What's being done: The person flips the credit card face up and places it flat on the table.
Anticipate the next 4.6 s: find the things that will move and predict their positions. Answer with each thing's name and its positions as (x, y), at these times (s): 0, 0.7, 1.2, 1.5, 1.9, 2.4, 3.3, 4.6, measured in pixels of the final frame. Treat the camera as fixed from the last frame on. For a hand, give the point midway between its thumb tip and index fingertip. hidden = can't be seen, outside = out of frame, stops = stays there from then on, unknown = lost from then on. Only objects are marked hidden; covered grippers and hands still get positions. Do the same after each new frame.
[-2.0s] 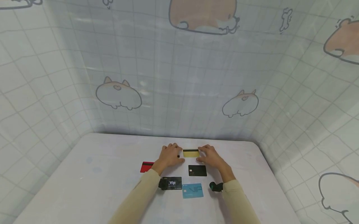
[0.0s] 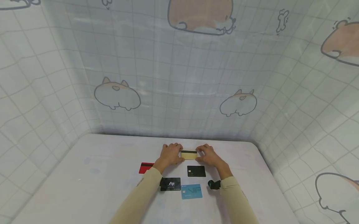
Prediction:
right hand: (191, 156) (190, 157) (190, 156) (190, 155) (189, 151) (186, 148) (186, 155) (183, 161)

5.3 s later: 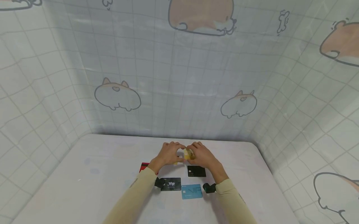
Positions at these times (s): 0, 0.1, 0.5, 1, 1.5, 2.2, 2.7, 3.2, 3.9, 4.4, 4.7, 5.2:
gold credit card: (190, 154) (189, 154) (189, 154) (188, 156) (187, 159) (187, 161) (187, 160) (188, 159) (188, 158) (188, 161) (189, 162) (189, 164)
left hand: (181, 155) (181, 155) (181, 156) (179, 158) (176, 160) (176, 161) (176, 161) (176, 160) (176, 159) (176, 161) (176, 163) (176, 165)
right hand: (182, 156) (181, 156) (182, 157) (183, 159) (184, 162) (185, 164) (185, 163) (185, 161) (185, 160) (185, 162) (185, 164) (186, 166)

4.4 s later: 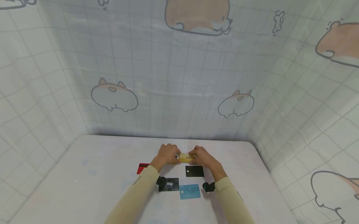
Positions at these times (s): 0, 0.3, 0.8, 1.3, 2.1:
left hand: (176, 159) (176, 161) (176, 163) (176, 163) (164, 154)

